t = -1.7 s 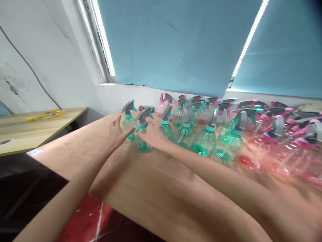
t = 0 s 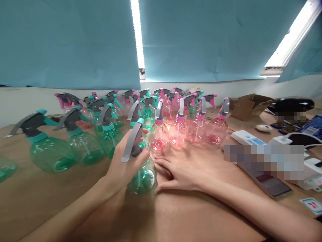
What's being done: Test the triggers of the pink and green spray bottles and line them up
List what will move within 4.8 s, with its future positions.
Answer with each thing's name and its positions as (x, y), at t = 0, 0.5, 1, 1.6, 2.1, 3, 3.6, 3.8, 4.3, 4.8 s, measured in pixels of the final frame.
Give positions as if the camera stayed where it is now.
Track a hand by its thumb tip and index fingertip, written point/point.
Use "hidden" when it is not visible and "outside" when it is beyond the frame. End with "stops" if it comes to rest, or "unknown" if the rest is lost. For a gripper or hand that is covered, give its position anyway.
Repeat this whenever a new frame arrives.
green spray bottle with grey trigger head: (140, 166) (137, 161) (136, 163) (136, 165) (136, 165) (134, 171) (137, 171) stops
left hand: (146, 148)/(148, 137) (143, 144)/(144, 135) (143, 146)/(144, 135) (143, 147)/(144, 136) (143, 146)/(144, 135) (143, 152)/(147, 148) (150, 153)/(154, 140) (151, 154)/(153, 138) (153, 153)/(153, 138) (148, 154)/(152, 140)
right hand: (156, 193)/(151, 164) (159, 183)/(154, 164) (159, 178)/(155, 163) stops

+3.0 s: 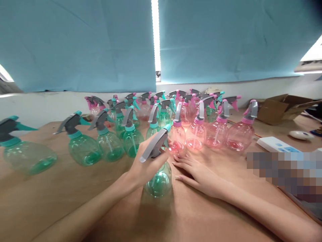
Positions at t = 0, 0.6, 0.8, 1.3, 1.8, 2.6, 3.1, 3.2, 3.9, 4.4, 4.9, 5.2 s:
left hand: (166, 153)/(170, 148) (173, 154)/(176, 141) (173, 155)/(175, 139) (175, 154)/(176, 139) (171, 155)/(175, 141) (169, 156)/(174, 142) (169, 155)/(174, 142) (169, 156)/(174, 142) (168, 155)/(169, 152) (166, 156)/(169, 150) (166, 156)/(168, 151) (166, 156)/(170, 148)

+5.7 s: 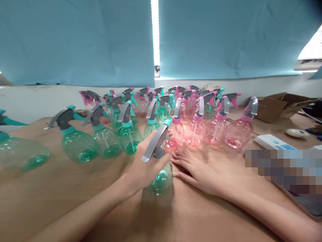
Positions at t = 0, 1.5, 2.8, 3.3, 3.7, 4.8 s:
green spray bottle with grey trigger head: (158, 167) (158, 166) (160, 167) (159, 165) (161, 163) (157, 158)
left hand: (164, 153)/(165, 149) (166, 151)/(168, 145) (173, 151)/(172, 134) (169, 154)/(172, 136) (170, 151)/(171, 137) (165, 146)/(165, 129)
right hand: (175, 175)/(168, 160) (175, 175)/(168, 164) (175, 175)/(168, 167) (175, 175)/(168, 164) stops

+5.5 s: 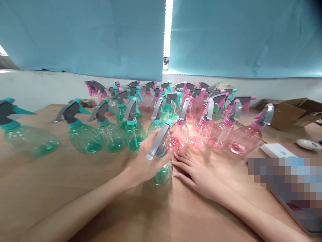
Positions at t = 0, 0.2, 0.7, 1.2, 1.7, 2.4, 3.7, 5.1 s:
green spray bottle with grey trigger head: (160, 161) (160, 161) (160, 160) (160, 161) (159, 163) (160, 162) hidden (49, 145)
green spray bottle with grey trigger head: (82, 132) (82, 132) (82, 132) (82, 132) (82, 132) (82, 132) (82, 132) (80, 143)
left hand: (170, 149)/(172, 133) (170, 149)/(171, 131) (171, 149)/(171, 132) (169, 150)/(171, 132) (167, 154)/(169, 148) (168, 155)/(173, 136) unknown
right hand: (175, 176)/(170, 163) (176, 175)/(170, 163) (176, 175)/(170, 163) (175, 175)/(170, 163) (176, 176)/(170, 163) (175, 183)/(169, 165) (30, 198)/(66, 159) (62, 140)/(75, 136)

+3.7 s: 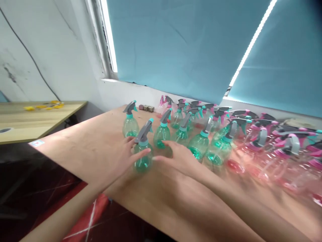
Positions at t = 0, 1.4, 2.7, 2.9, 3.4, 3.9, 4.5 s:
green spray bottle with grey trigger head: hidden (145, 128) (153, 124) stops
green spray bottle with grey trigger head: (163, 133) (162, 134) (247, 189) (242, 183) (240, 177) stops
right hand: (155, 158)/(162, 142) (158, 128)/(161, 128) (262, 206)/(248, 187) (256, 205)/(241, 186) (251, 208)/(235, 178) (251, 202)/(236, 178) (250, 198)/(239, 179)

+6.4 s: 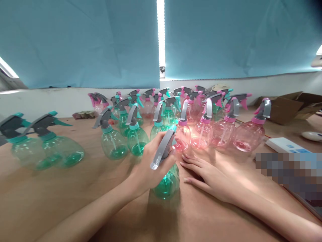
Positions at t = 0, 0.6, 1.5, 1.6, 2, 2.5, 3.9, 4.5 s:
left hand: (172, 153)/(175, 144) (171, 154)/(173, 153) (171, 153)/(172, 149) (171, 153)/(172, 149) (171, 153)/(170, 151) (171, 151)/(170, 152) (169, 153)/(172, 152) (172, 150)/(173, 146)

